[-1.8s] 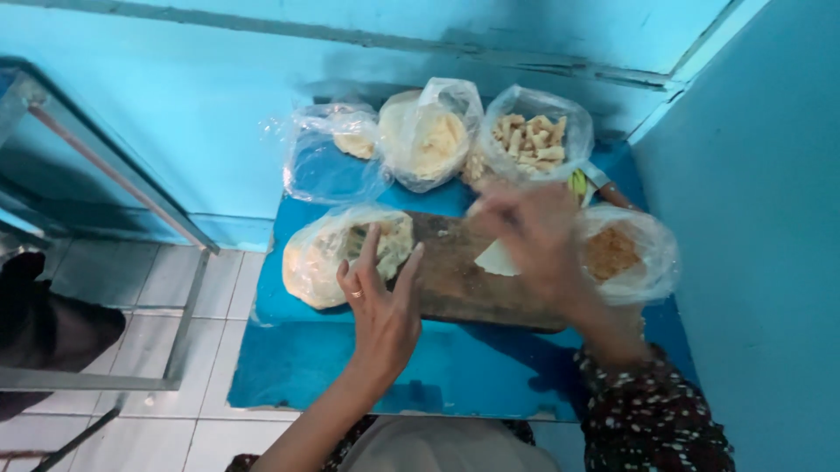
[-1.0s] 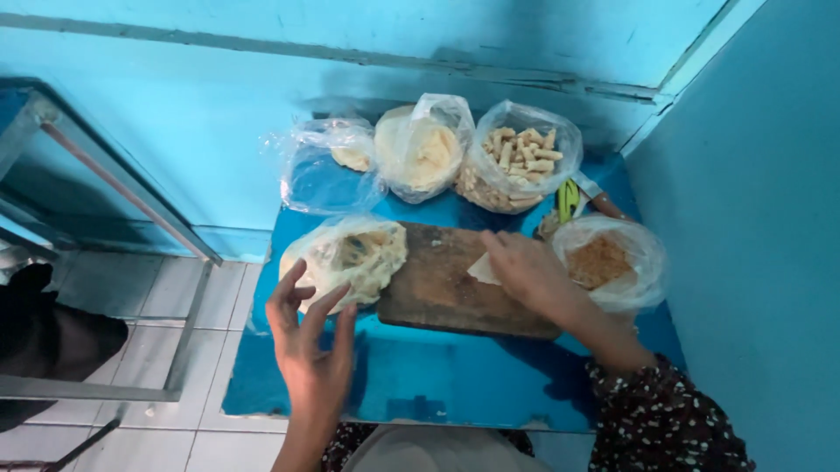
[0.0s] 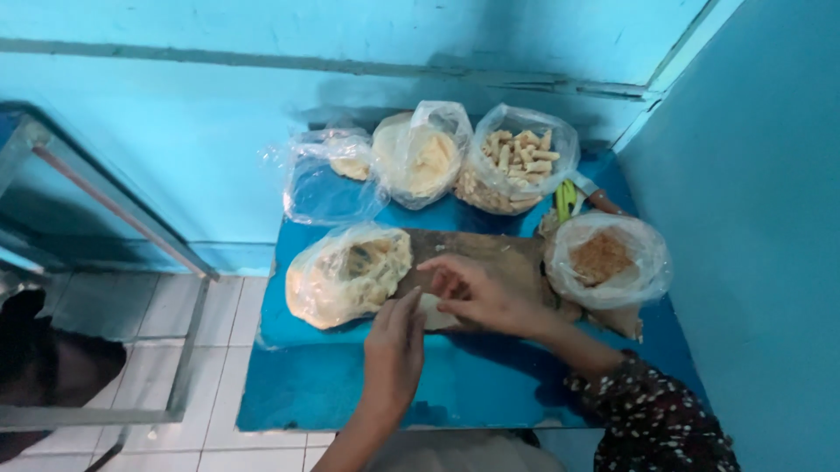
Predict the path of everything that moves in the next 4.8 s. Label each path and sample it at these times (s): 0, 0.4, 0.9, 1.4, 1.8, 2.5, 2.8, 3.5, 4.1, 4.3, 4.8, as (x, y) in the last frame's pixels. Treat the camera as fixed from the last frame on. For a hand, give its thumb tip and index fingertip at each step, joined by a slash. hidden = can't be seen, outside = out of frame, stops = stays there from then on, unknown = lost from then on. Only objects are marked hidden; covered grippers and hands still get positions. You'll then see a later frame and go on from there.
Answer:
small triangular pastry wrapper: (434, 312) (435, 308) (430, 306) (428, 304) (404, 290) (413, 295) (417, 292) (419, 292) (427, 287) (430, 286) (436, 287)
left hand: (420, 322)/(418, 292) (410, 322)/(417, 280) (401, 327)/(408, 289) (407, 320)/(409, 293) (397, 311)/(393, 291) (397, 310)/(389, 280) (394, 306)/(388, 279) (396, 311)/(391, 288) (407, 303)/(405, 282) (415, 301)/(415, 281) (425, 298)/(424, 279)
right hand: (435, 310)/(417, 268) (602, 232)/(634, 185) (627, 251)/(599, 217) (557, 266)/(540, 256) (407, 307)/(400, 270) (542, 216)/(563, 196) (590, 238)/(595, 206) (442, 294)/(437, 258) (455, 285)/(452, 266) (453, 294)/(457, 280) (456, 292)/(455, 276)

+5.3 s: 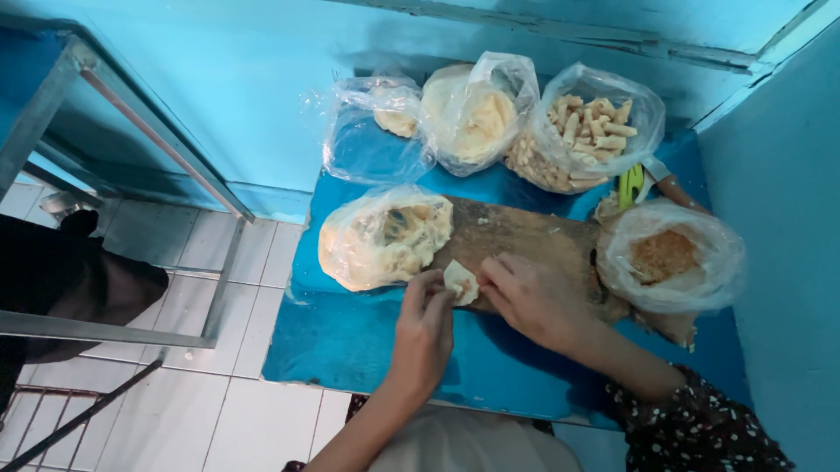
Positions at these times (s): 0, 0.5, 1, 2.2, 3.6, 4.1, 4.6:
small triangular pastry wrapper: (459, 283) (453, 278) (451, 278) (474, 273) hidden (469, 269) (469, 286)
left hand: (449, 304)/(450, 294) (447, 302)/(449, 290) (446, 304)/(447, 278) (464, 292)/(464, 280) (466, 281)/(466, 261) (334, 297)/(328, 274) (447, 313)/(432, 284)
right hand: (483, 291)/(488, 281) (472, 288)/(461, 282) (471, 296)/(460, 268) (483, 282)/(486, 265) (483, 270)/(484, 251) (487, 251)/(480, 228) (488, 291)/(478, 245)

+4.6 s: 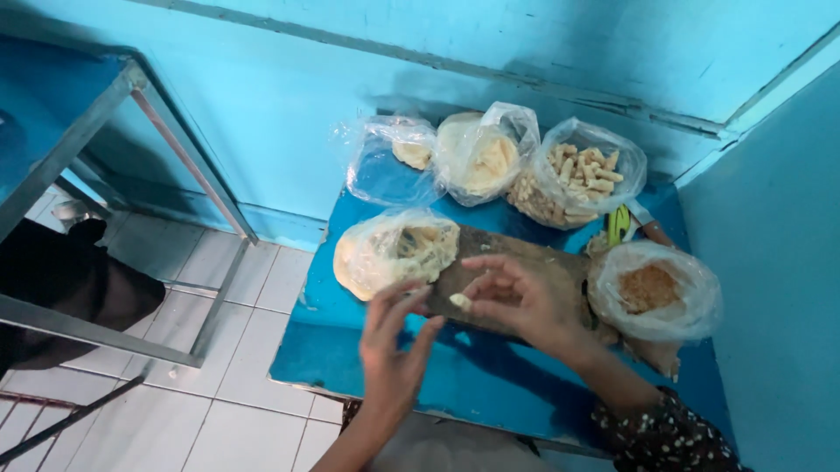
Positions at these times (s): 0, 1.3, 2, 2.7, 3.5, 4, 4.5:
plastic bag of pale paste: (395, 254) (395, 254) (388, 241) (392, 236) (382, 250) (387, 252) (373, 249)
left hand: (437, 323)/(426, 293) (407, 278)/(393, 266) (350, 252)/(342, 254) (357, 254)/(364, 254) (320, 242)/(324, 238) (349, 271)/(335, 250) (297, 281)/(255, 272)
right hand: (477, 308)/(469, 264) (591, 192)/(602, 174) (418, 210)/(415, 170) (426, 209)/(421, 177) (422, 207)/(419, 187) (439, 244)/(433, 223) (448, 181)/(447, 171)

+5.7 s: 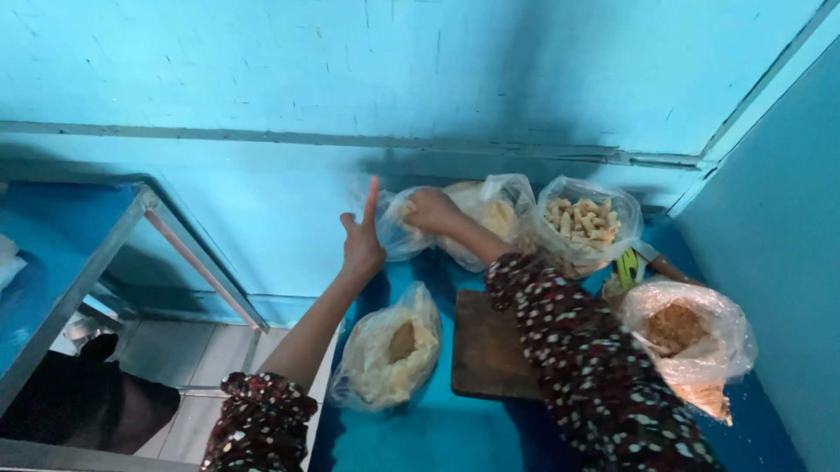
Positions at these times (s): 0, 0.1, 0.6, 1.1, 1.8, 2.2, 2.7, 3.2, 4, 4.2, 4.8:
plastic bag of pale paste: (390, 350) (390, 350) (390, 350) (390, 350) (396, 353) (395, 351) (412, 345) stops
clear crumpled plastic bag: (394, 223) (395, 224) (420, 217) (414, 209) stops
stack of triangular pastry wrappers: (406, 214) (411, 225) (517, 385) (580, 328) (437, 282) (441, 283) (560, 293) (489, 293) (633, 439) (652, 437) (637, 397)
wooden cutting board: (518, 346) (518, 346) (518, 346) (518, 346) (518, 346) (518, 346) (518, 346) (571, 366) (563, 347) (569, 344) (560, 374)
left hand: (380, 222)/(376, 112) (381, 218)/(404, 143) (460, 271)/(424, 222) (453, 315)/(397, 254) (392, 315)/(378, 303) (371, 310)/(363, 295) (327, 382)/(302, 354) (575, 439)/(583, 385) (573, 406)/(562, 349) (582, 395)/(574, 345) (592, 444)/(577, 389)
right hand: (370, 213)/(374, 200) (372, 233)/(373, 219) (520, 380)/(505, 347) (586, 342)/(578, 311) (440, 290)/(428, 283) (444, 288)/(436, 284) (572, 287)/(569, 281) (502, 300)/(499, 293) (644, 442)/(645, 431) outside/(654, 445) (648, 389)/(646, 380)

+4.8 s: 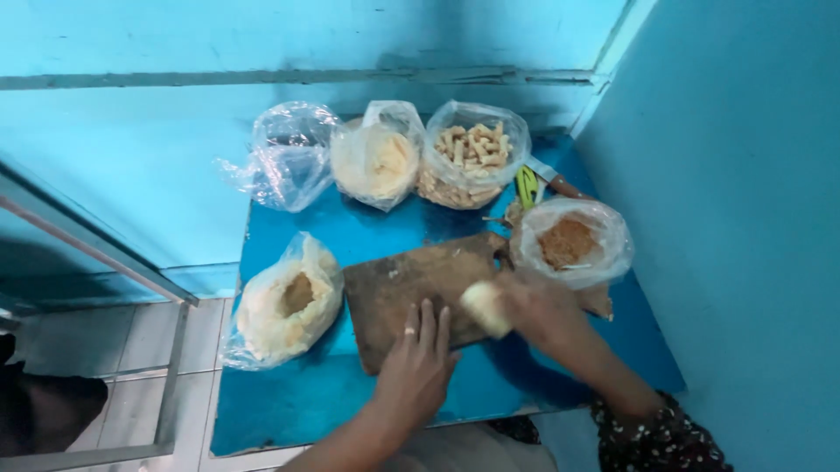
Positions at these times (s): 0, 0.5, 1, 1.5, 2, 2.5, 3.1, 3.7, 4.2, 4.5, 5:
stack of triangular pastry wrappers: (486, 308) (463, 200) (431, 209) (402, 283) (433, 270) (421, 272) (439, 251) (420, 271) (415, 268) (418, 268) (490, 207)
wooden cutting board: (430, 299) (436, 297) (431, 292) (449, 272) stops
left hand: (457, 357)/(442, 310) (410, 358)/(420, 310) (398, 352)/(408, 305) (400, 294)/(413, 280) (395, 257)/(440, 264) (391, 267)/(428, 284) (417, 288)/(425, 283) (424, 294)/(423, 274) (420, 292)/(417, 275) (420, 300)/(417, 284) (330, 338)/(321, 330)
right hand: (498, 300)/(497, 291) (466, 205)/(466, 195) (441, 199)/(437, 193) (413, 279)/(404, 243) (459, 276)/(441, 260) (446, 294)/(435, 265) (459, 229)/(447, 232) (445, 292)/(448, 275) (437, 299)/(442, 273) (444, 291)/(443, 271) (508, 186)/(494, 178)

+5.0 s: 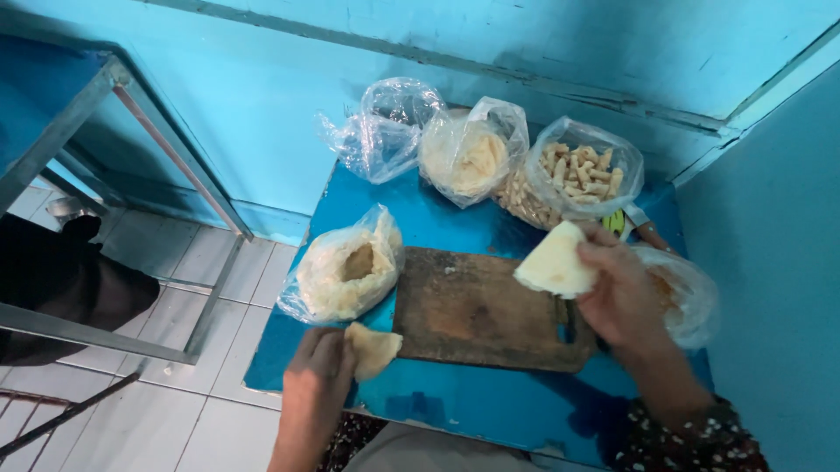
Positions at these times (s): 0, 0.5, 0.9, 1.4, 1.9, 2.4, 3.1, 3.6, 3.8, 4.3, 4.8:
stack of triangular pastry wrappers: (556, 262) (441, 341) (449, 332) (441, 310) (449, 311) (443, 306) (446, 309) (449, 313) (446, 312) (451, 318) (448, 309)
left hand: (347, 346)/(341, 334) (415, 317)/(448, 306) (410, 297)/(459, 297) (441, 334)/(455, 330) (449, 332)/(456, 325) (439, 324)/(455, 318) (437, 321)/(453, 317) (457, 333)/(457, 312) (454, 334)/(451, 325) (462, 338)/(454, 329) (453, 328)/(447, 328)
right hand: (585, 246)/(571, 232) (462, 350)/(443, 305) (472, 337)/(461, 325) (460, 331)/(459, 302) (472, 312)/(467, 299) (465, 328)/(468, 307) (469, 313)/(470, 303) (474, 311)/(473, 312) (467, 332)/(477, 318) (477, 328)/(470, 323) (476, 335)/(468, 311)

